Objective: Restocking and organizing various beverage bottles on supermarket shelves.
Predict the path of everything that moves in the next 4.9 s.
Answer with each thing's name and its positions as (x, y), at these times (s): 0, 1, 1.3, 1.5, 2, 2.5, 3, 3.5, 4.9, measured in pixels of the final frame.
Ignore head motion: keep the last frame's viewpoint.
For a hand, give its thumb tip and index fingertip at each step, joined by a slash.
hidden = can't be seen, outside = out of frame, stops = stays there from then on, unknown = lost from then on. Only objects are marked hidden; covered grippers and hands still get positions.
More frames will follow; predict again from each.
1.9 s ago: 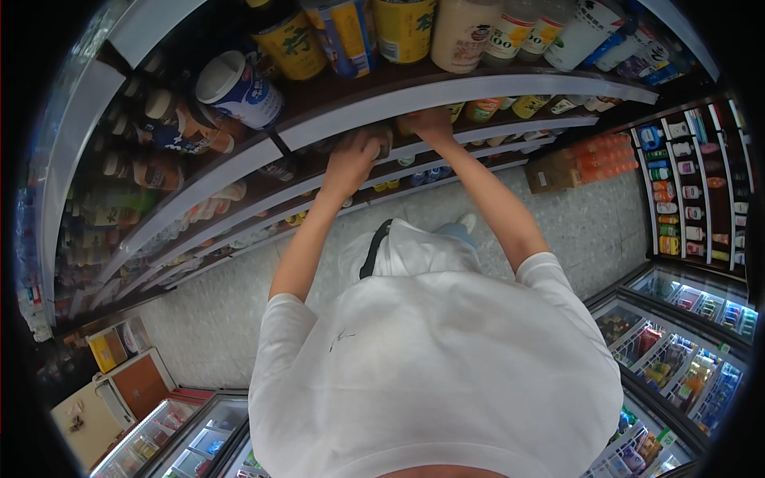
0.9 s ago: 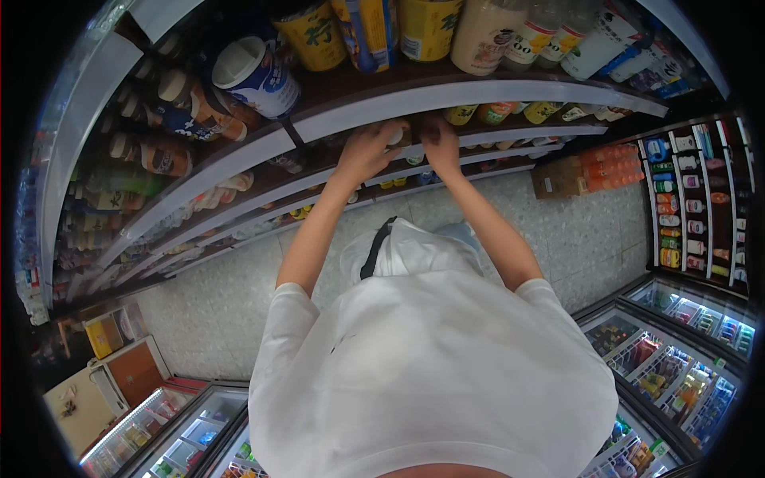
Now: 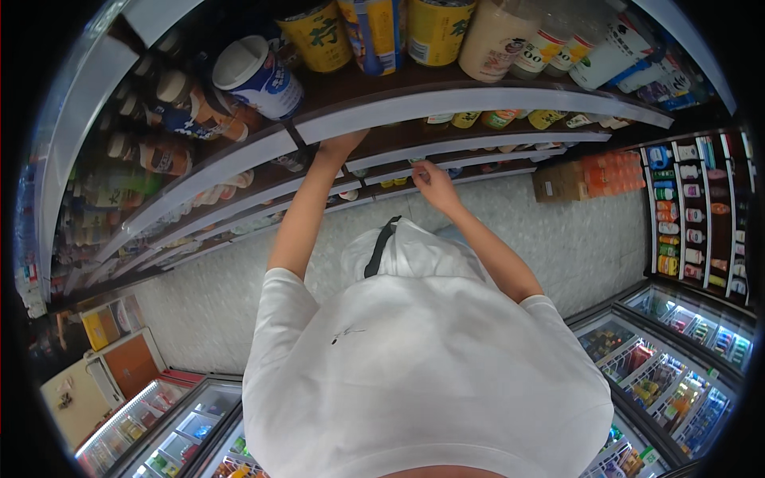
white-capped tea bottle: hidden (365, 137) (383, 135) (401, 132) (410, 128) stops
dark bottle with orange cap: hidden hidden hidden hidden hidden (333, 145) (364, 162) (386, 162) (391, 162)
left hand: (370, 112)/(364, 104) (367, 150)/(360, 123) (387, 143)/(382, 116) (407, 133)/(400, 113) (417, 130)/(407, 111) (340, 131)/(331, 120) (366, 156)/(360, 141) (327, 137)/(305, 125) (353, 129)/(349, 112)
right hand: (414, 176)/(414, 166) (401, 140)/(403, 120) (399, 131)/(402, 118) (409, 151)/(410, 143) (414, 187)/(412, 181) (405, 191)/(401, 186) (372, 166)/(377, 140) (379, 167)/(391, 130) (382, 180)/(391, 142)

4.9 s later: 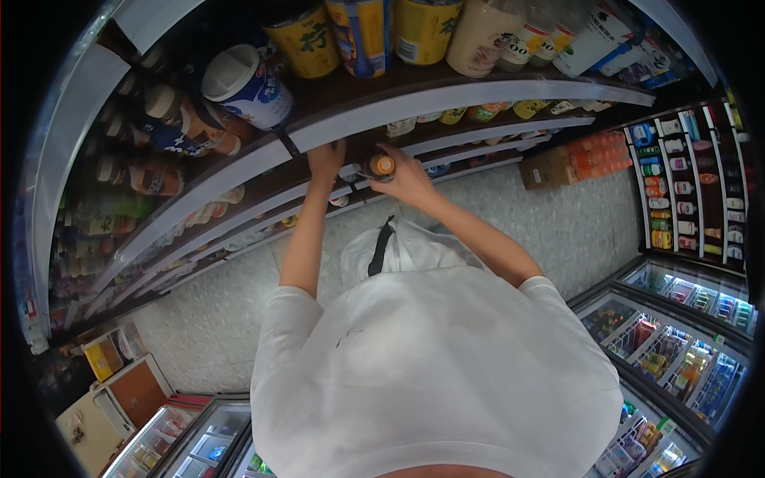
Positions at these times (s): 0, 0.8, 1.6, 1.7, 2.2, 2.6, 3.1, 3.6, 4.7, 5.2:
white-capped tea bottle: (400, 127) (400, 127) (400, 127) (400, 127) (396, 126) (394, 125) (405, 149) (454, 202) (305, 175) (317, 148)
dark bottle with orange cap: (380, 166) (349, 148) (361, 140) stops
dark bottle with orange cap: hidden hidden hidden hidden (300, 155) (301, 196) (353, 174) (405, 127) (391, 129) (391, 129)
left hand: (337, 137)/(331, 120) (362, 151)/(340, 150) (300, 160)/(283, 153) (291, 149)/(278, 140) (313, 143)/(285, 135) (319, 189)/(284, 181) (373, 181)/(341, 156) (419, 134)/(393, 110) (331, 174)/(300, 171) (332, 131)/(307, 126)
right hand: (371, 184)/(376, 146) (391, 151)/(395, 137) (408, 178)/(405, 171) (409, 178)/(405, 172) (377, 133)/(407, 106) (374, 119)/(406, 94) (409, 153)/(423, 136) (458, 200)/(472, 191) (344, 212)/(341, 199) (435, 179)/(433, 172)

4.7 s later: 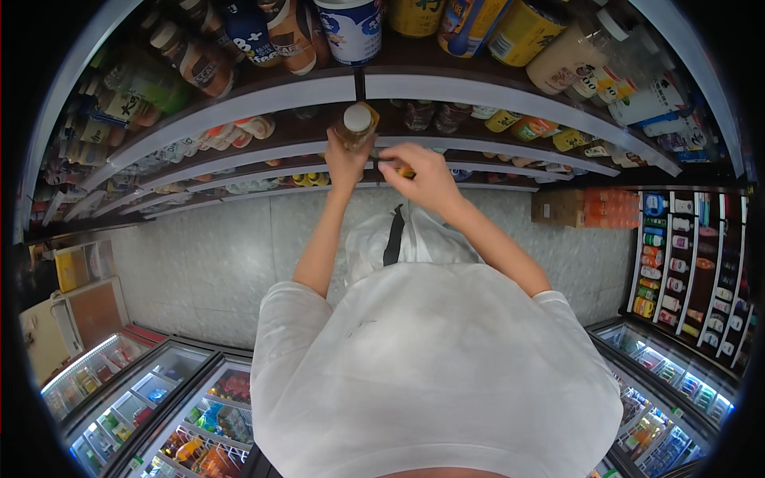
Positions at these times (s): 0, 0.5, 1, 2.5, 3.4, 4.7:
white-capped tea bottle: (484, 112) (484, 112) (484, 112) (484, 112) (484, 112) (506, 115)
white-capped tea bottle: (355, 125) (370, 108) (373, 114) (385, 109) stops
yellow-capped bottle with yellow label: (503, 121) (503, 121) (503, 121) (503, 121) (496, 122) (502, 188)
left hand: (375, 137)/(346, 123) (387, 100)/(366, 86) (392, 119)/(368, 92) (421, 168)/(418, 157) (494, 129)/(489, 108) (504, 111)/(509, 98)
right hand: (386, 171)/(386, 159) (471, 176)/(470, 170) (531, 124)/(545, 122) (523, 114)/(537, 119) (484, 127)/(504, 105) (492, 198)/(512, 174)

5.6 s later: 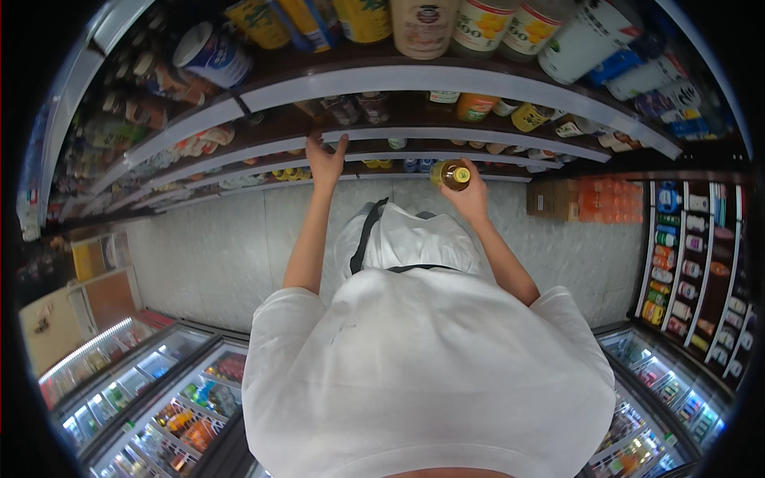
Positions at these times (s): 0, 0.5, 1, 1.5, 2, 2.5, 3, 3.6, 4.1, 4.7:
white-capped tea bottle: (312, 111) (313, 113) (324, 115) (306, 112) (311, 115) (328, 103) (315, 107) (297, 112) stops
yellow-capped bottle with yellow label: (451, 176) (428, 164) (379, 137) (381, 140) (407, 139) (374, 149) (292, 124) (291, 116) (266, 115) (266, 115)
white bottle with orange cap: hidden hidden hidden hidden hidden (218, 135) (218, 135) (218, 135) (220, 138) (249, 144)
left hand: (347, 136)/(322, 131) (340, 121)/(309, 103) (363, 122)/(313, 105) (340, 117)/(312, 88) (342, 117)/(319, 91) (362, 109)/(327, 104) (318, 145)/(299, 122) (314, 110)/(301, 96) (220, 127)/(202, 119) (243, 153)/(221, 137)
right hand: (442, 186)/(463, 158) (420, 177)/(439, 145) (376, 151)/(395, 114) (378, 148)/(390, 106) (404, 148)/(414, 104) (379, 160)/(380, 129) (289, 136)/(302, 104) (332, 190)/(339, 174) (310, 191)/(311, 181) (259, 157)/(270, 131)

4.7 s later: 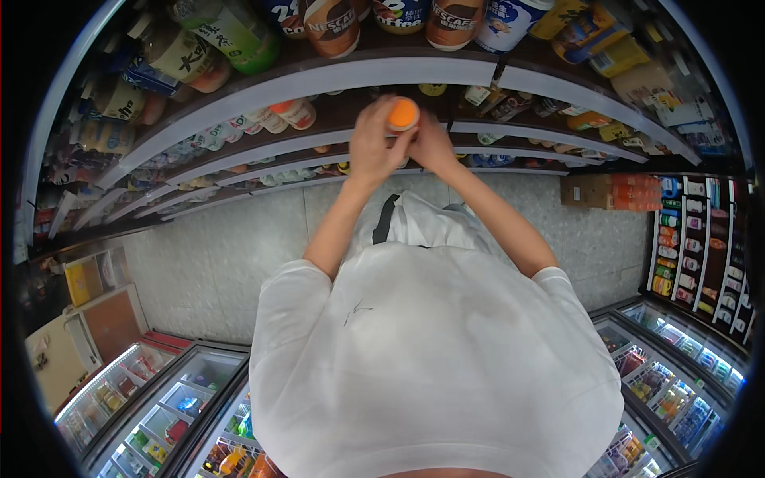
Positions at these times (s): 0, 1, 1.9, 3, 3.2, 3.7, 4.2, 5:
white bottle with orange cap: (400, 121) (430, 101) (448, 102) stops
white bottle with orange cap: (295, 114) (295, 114) (295, 114) (361, 96) (382, 91) (384, 97) stops
dark drink bottle: (366, 94) (372, 98) (410, 102) (416, 100) stops
white bottle with pink cap: hidden hidden hidden (245, 126) (245, 126) (245, 126) (244, 128) (224, 136)
left hand: (411, 129)/(395, 102) (396, 96)/(375, 78) (413, 113)/(391, 92) (376, 90)/(351, 73) (400, 82)/(389, 71) (334, 99)/(300, 91) (257, 116)/(238, 105) (240, 131)/(218, 124)
right hand: (395, 139)/(408, 111) (418, 110)/(437, 97) (440, 135)/(447, 135) (434, 170)/(434, 166) (441, 177)/(442, 173) (449, 187)/(448, 184) (461, 213)/(458, 212) (400, 190)/(400, 187)

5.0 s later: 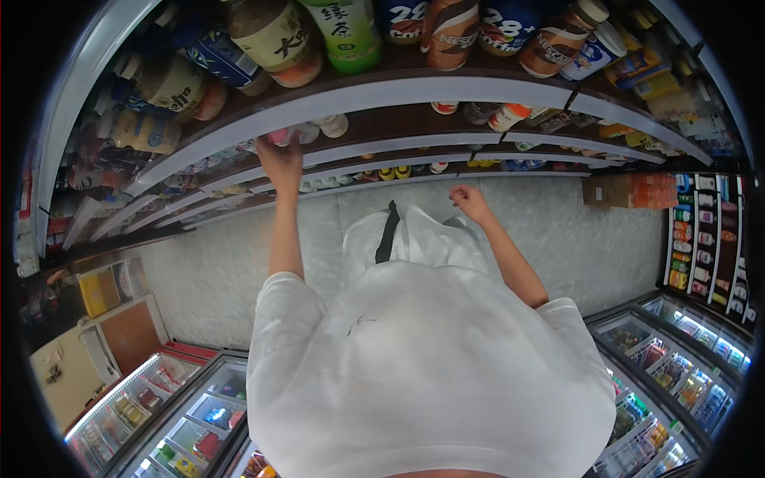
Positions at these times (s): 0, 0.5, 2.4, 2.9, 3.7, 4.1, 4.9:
white bottle with pink cap: (281, 139) (384, 138) (421, 115) stops
cream-colored drink bottle: (332, 124) (332, 124) (327, 126) (385, 112) (398, 114) stops
left hand: (297, 134)/(271, 126) (397, 148)/(382, 122) (343, 124)/(317, 110) (399, 118)/(372, 96) (307, 115)/(298, 104) (309, 104)/(308, 97) (376, 112)/(369, 98)
right hand: (451, 195)/(450, 193) (438, 211)/(438, 207) (439, 223)/(438, 220) (439, 228)/(440, 224) (440, 225)/(439, 224) (435, 227)/(435, 225) (434, 222)/(433, 220)

